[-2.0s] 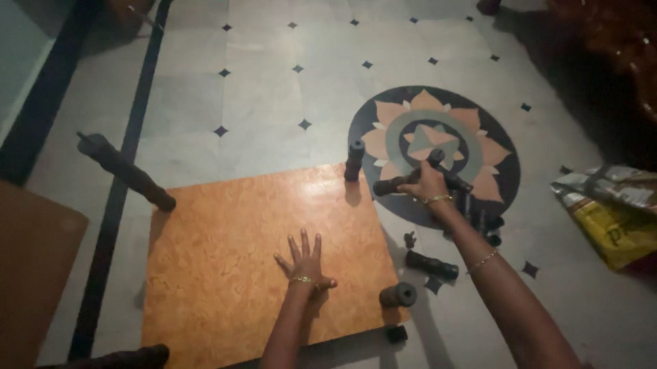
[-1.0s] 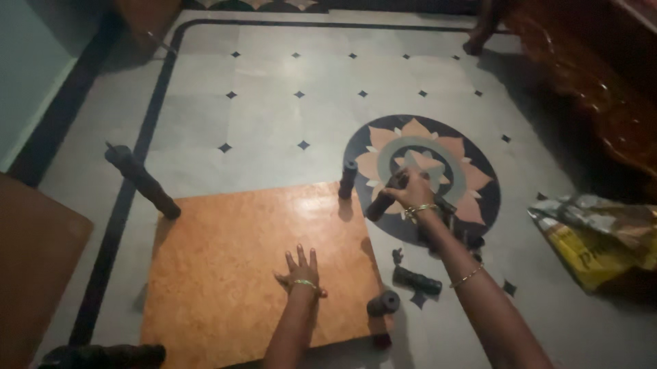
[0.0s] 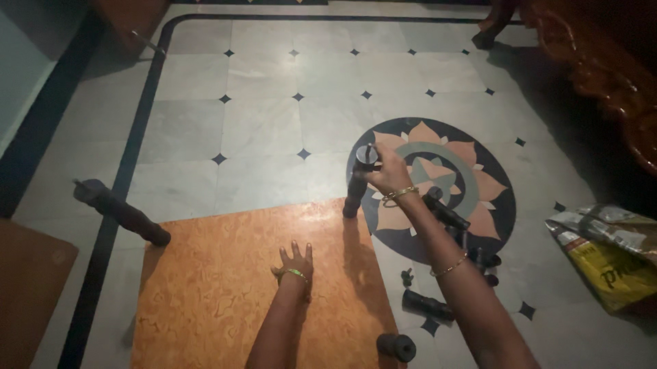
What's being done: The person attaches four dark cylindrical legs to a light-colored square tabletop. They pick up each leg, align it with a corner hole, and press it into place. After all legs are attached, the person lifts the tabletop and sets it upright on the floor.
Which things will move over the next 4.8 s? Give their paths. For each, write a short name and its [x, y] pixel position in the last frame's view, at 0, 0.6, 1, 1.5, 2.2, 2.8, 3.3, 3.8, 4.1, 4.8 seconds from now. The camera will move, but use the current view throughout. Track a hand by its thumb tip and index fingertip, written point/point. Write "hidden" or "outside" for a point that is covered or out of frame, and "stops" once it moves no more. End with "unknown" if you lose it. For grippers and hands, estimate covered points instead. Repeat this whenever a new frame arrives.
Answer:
right hand: [356, 175]/[367, 150] [351, 188]/[363, 163] [349, 190]/[362, 164] [351, 192]/[367, 168] [351, 192]/[367, 165] [345, 190]/[365, 163] [354, 188]/[363, 170] [357, 183]/[365, 171] [358, 189]/[364, 173] [409, 204]/[442, 182]

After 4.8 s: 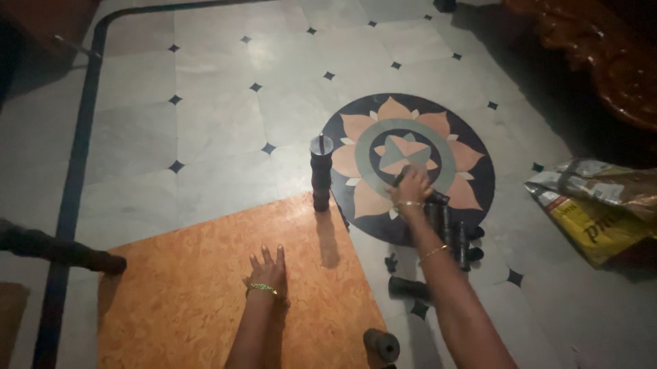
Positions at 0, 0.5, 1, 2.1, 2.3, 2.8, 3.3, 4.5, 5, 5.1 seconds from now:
dark cylindrical leg segment with bolt: [403, 178] [399, 189] [399, 248] outside outside outside outside outside outside outside
left hand: [289, 304]/[280, 245] [289, 305]/[282, 244] [300, 320]/[290, 291] [403, 357]/[386, 325] [405, 351]/[389, 329] [394, 337]/[383, 320] [390, 336]/[377, 318] [399, 348]/[376, 323] [399, 349]/[376, 331] [401, 350]/[378, 335]
right hand: [382, 189]/[413, 161] [397, 182]/[405, 171] [389, 226]/[399, 196] [398, 365]/[404, 331] [393, 367]/[400, 326] [384, 363]/[401, 322] [392, 366]/[410, 327] [388, 354]/[395, 315] [389, 351]/[401, 304] [392, 363]/[398, 306]

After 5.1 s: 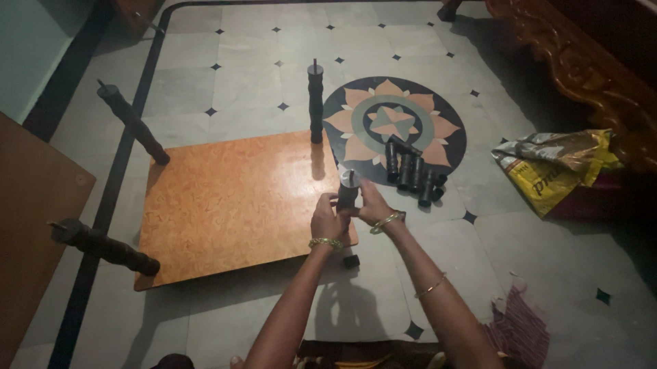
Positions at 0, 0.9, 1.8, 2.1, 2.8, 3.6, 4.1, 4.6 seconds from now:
right hand: [341, 213]/[350, 177] [343, 211]/[350, 178] [354, 205]/[350, 179] [353, 201]/[355, 179] [346, 201]/[351, 180] [343, 202]/[352, 185] [354, 200]/[355, 186] [348, 203]/[365, 182]

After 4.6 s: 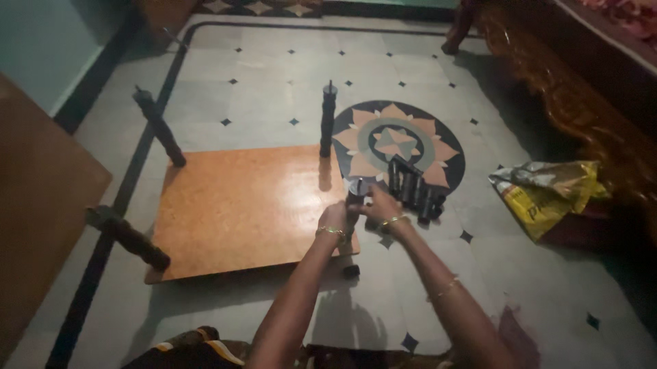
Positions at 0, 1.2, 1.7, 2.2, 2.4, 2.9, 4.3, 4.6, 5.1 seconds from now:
light wooden tabletop panel with corner holes: [41, 195] [41, 195] outside outside outside outside outside outside [84, 153]
left hand: [354, 213]/[346, 209] outside outside outside outside outside outside outside outside
right hand: [351, 209]/[368, 191] [60, 267]/[66, 238] outside outside outside outside [8, 201]/[9, 179] outside/[3, 150] [184, 117]/[176, 121]

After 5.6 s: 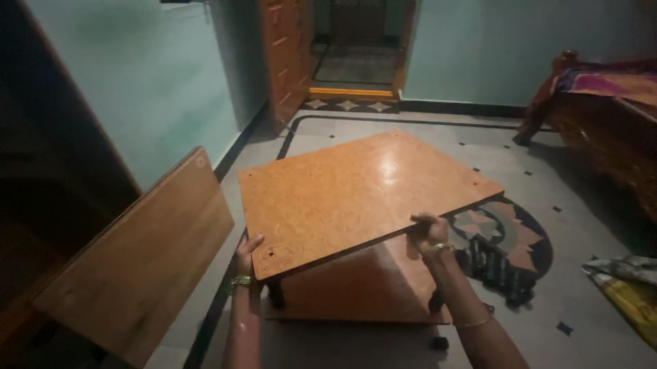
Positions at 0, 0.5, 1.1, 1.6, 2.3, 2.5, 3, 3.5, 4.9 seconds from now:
light wooden tabletop panel with corner holes: [354, 197] [368, 206] [367, 210] [364, 197] [366, 194] [364, 194] [367, 196] [358, 204] [362, 199]
left hand: [260, 236]/[265, 223] [272, 234]/[277, 227] [233, 246]/[268, 237] [255, 240]/[264, 229] [256, 229]/[262, 228] [270, 230]/[271, 228] [289, 246]/[285, 251] [337, 252]/[331, 252] [443, 267]/[441, 263]
right hand: [422, 214]/[419, 216] [424, 239]/[423, 238] [418, 239]/[420, 238] [418, 235]/[417, 235] [402, 239]/[404, 237] [401, 242]/[402, 240] [406, 245]/[401, 241] [427, 249]/[431, 251] [473, 235]/[468, 236]

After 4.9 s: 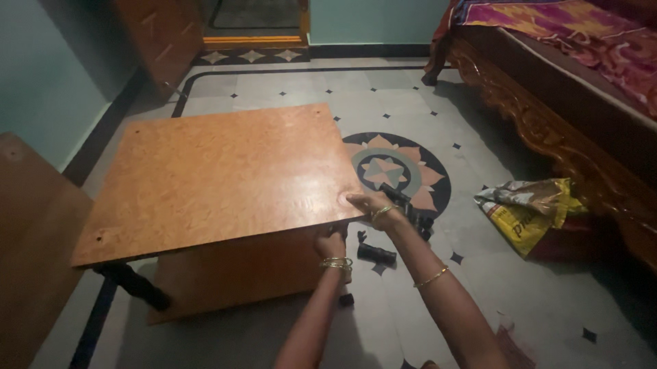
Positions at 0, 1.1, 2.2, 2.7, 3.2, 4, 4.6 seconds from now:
left hand: [335, 232]/[334, 227] [348, 229]/[342, 229] [353, 235]/[344, 223] [336, 220]/[342, 220] [335, 222]/[344, 228] [344, 225]/[348, 227] [342, 228]/[344, 239]
right hand: [352, 198]/[349, 198] [343, 207]/[344, 211] [343, 205]/[349, 213] [351, 202]/[346, 211] [345, 206]/[346, 211] [345, 206]/[347, 214] [346, 212]/[355, 216]

